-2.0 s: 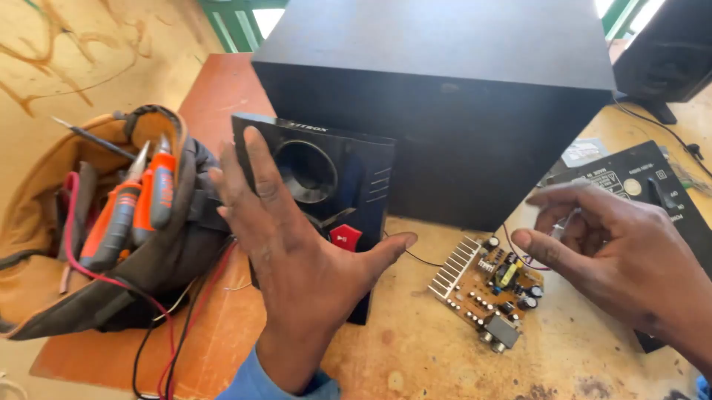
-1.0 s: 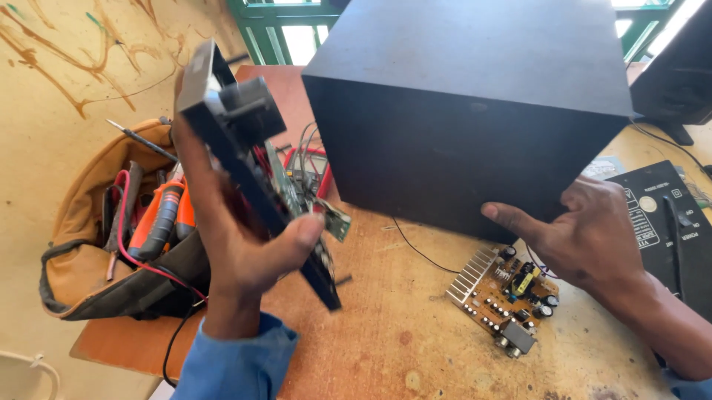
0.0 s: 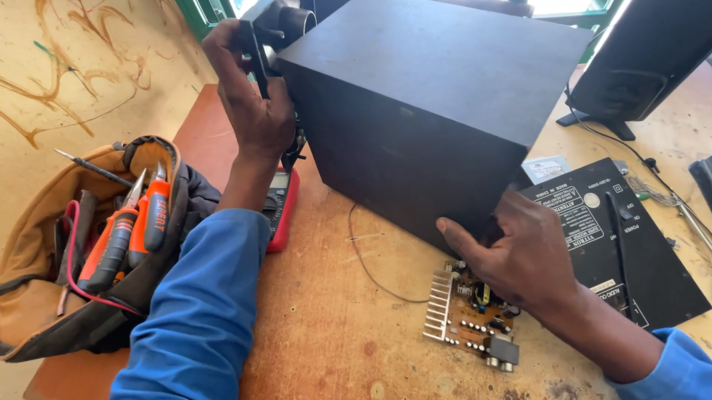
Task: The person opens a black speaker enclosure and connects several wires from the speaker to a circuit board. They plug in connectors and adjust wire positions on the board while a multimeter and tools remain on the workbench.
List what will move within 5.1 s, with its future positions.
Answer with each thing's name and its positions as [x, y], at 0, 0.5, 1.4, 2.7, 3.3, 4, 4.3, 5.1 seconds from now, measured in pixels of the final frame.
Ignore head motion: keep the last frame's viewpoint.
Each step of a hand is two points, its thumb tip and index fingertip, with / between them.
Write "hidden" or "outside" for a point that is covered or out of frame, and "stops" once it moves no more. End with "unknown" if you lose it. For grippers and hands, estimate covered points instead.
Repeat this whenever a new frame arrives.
black speaker front panel: [273, 67] [283, 82] [259, 66] [279, 125] stops
black speaker enclosure: [423, 117] [415, 130] [406, 144] [410, 150] stops
grey cables with white connectors: hidden [445, 233] [424, 230] [451, 229] [474, 223] [430, 273] [406, 264] [407, 258]
thin red wire with white connector: hidden hidden [425, 218] [467, 222] [479, 228] [454, 274] [450, 280] [453, 264]
left hand: [270, 82]/[247, 30] [246, 54]/[254, 40] [263, 61]/[259, 52] unknown
right hand: [443, 226]/[466, 199] [420, 306]/[400, 249] [447, 242]/[447, 226] [516, 196]/[505, 208] [565, 182]/[549, 193] [524, 266]/[505, 257] [512, 256]/[496, 266] [532, 243]/[507, 235]

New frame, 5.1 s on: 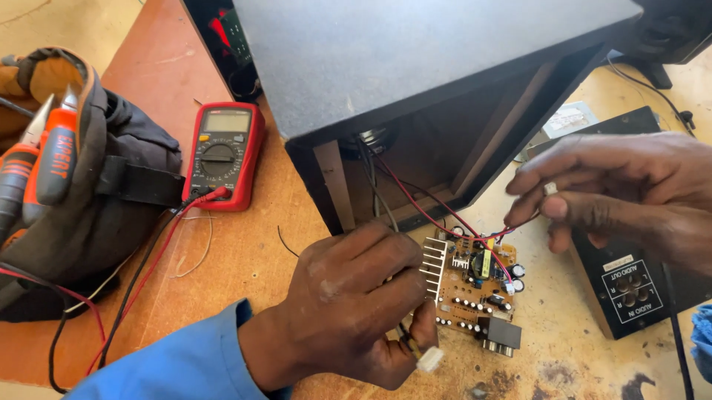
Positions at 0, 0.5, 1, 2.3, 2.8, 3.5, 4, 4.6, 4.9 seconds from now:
thin red wire with white connector: [445, 228] [438, 231] [434, 235] [450, 210] [449, 212] [457, 209] stops
left hand: [423, 294]/[406, 299] [403, 285]/[388, 306] [397, 288]/[392, 307] [433, 291]/[399, 301] [452, 330]/[402, 304] [446, 329]/[407, 312] [449, 329]/[406, 312] [451, 320]/[406, 306] [450, 319]/[408, 306]
right hand: [546, 205]/[514, 195] [545, 229]/[516, 192] [531, 224]/[526, 209] [538, 334]/[535, 335] [530, 326]/[528, 327] [531, 249]/[506, 250] [522, 219]/[506, 229] [518, 230]/[505, 234] [518, 236]/[507, 238]

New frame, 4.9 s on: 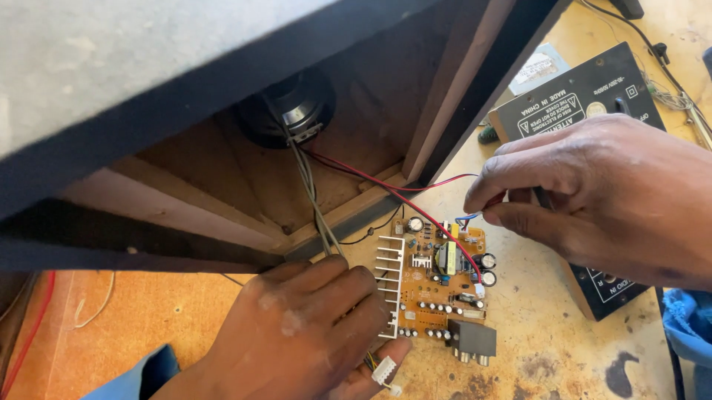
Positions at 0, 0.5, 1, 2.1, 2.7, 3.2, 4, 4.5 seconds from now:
circuit board with heat sink: [436, 287] [436, 287] [436, 287] [424, 272] stops
thin red wire with white connector: [406, 189] [403, 191] [397, 207] [393, 212] [395, 213] [393, 208] stops
left hand: [409, 335]/[359, 324] [414, 336]/[360, 327] [416, 334]/[364, 325] [390, 324]/[381, 304] [396, 328]/[383, 300] stops
right hand: [482, 216]/[471, 218] [493, 226]/[484, 220] [503, 239]/[478, 245] [495, 274]/[495, 277] [490, 279]/[497, 286] [496, 279]/[502, 287] [485, 283]/[492, 285] [491, 285]/[491, 278]

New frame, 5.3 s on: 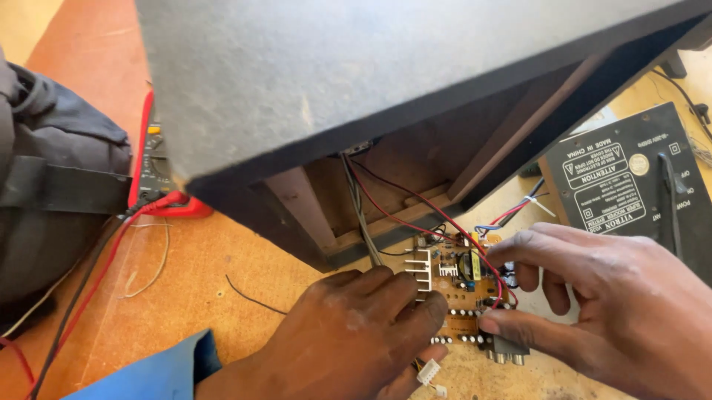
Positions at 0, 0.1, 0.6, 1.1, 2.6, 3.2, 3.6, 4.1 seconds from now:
left hand: [434, 348]/[427, 316] [434, 352]/[430, 314] [434, 347]/[425, 315] [448, 356]/[405, 330] [434, 348]/[413, 332] [432, 346]/[416, 331] [434, 348]/[413, 334] [430, 341]/[418, 334]
right hand: [486, 325]/[492, 273] [486, 321]/[489, 279] [506, 306]/[491, 264] [506, 304]/[494, 255] [501, 253]/[485, 262] [487, 255]/[482, 255] [489, 256]/[481, 260] [489, 243]/[498, 251]

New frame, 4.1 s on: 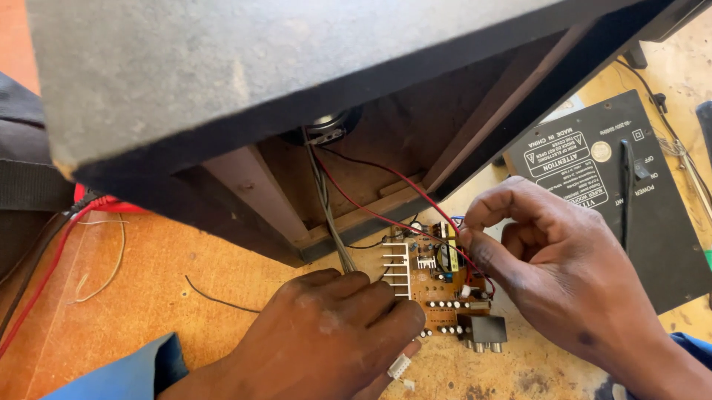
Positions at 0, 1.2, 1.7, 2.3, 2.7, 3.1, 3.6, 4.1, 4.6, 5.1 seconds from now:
grey cables with white connectors: [343, 253] [334, 259] [335, 230] stops
red-black speaker wire with white plug: [421, 193] [424, 211] [426, 208] [446, 229] [428, 223] [428, 218] [429, 212] [416, 213] [412, 217] [412, 220]
left hand: [406, 336]/[393, 330] [425, 342]/[396, 285] [412, 353]/[393, 239] [406, 360]/[403, 249] [408, 359]/[401, 244] [412, 357]/[398, 245] [421, 352]/[393, 240] [418, 350]/[387, 245] [421, 353]/[388, 252] [423, 355]/[391, 250]
right hand: [464, 235]/[472, 243] [478, 245]/[476, 228] [479, 253]/[475, 236] [482, 318]/[469, 284] [472, 312]/[459, 277] [471, 310]/[463, 285] [475, 295]/[465, 277] [462, 293]/[456, 283] [456, 310]/[451, 296] [456, 320]/[447, 305]

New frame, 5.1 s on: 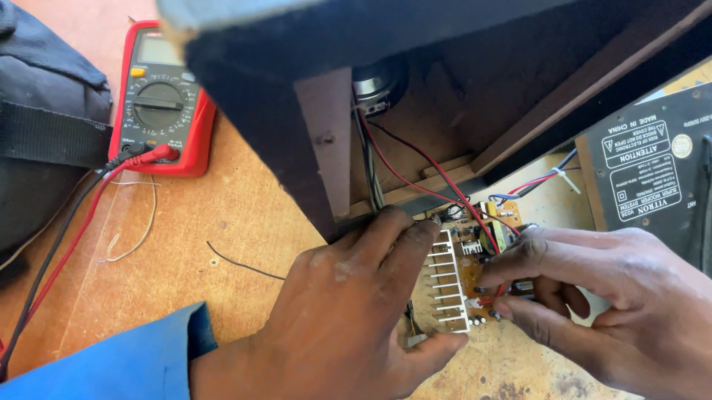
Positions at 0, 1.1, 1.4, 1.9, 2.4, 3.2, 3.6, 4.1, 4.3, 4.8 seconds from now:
circuit board with heat sink: [485, 269] [491, 266] [490, 259] [497, 265] [502, 272] [497, 271] stops
red-black speaker wire with white plug: [462, 198] [466, 193] [465, 202] [467, 206] [472, 188] [488, 183] [491, 174] [494, 175] [493, 175] [488, 181]
left hand: [458, 341]/[433, 230] [459, 296]/[469, 298] [482, 308]/[470, 305] [474, 300]/[476, 296] [471, 300]/[490, 267] [477, 355]/[467, 223] [480, 358]/[458, 221] [456, 352]/[452, 223] [452, 355]/[451, 221] [449, 351]/[450, 225]
right hand: [496, 308]/[485, 292] [490, 313]/[483, 300] [504, 315]/[480, 282] [511, 299]/[500, 283] [517, 287]/[499, 268] [534, 243]/[528, 227] [544, 234]/[539, 219] [545, 232]/[540, 218] [542, 236]/[537, 219] [536, 248]/[527, 230]

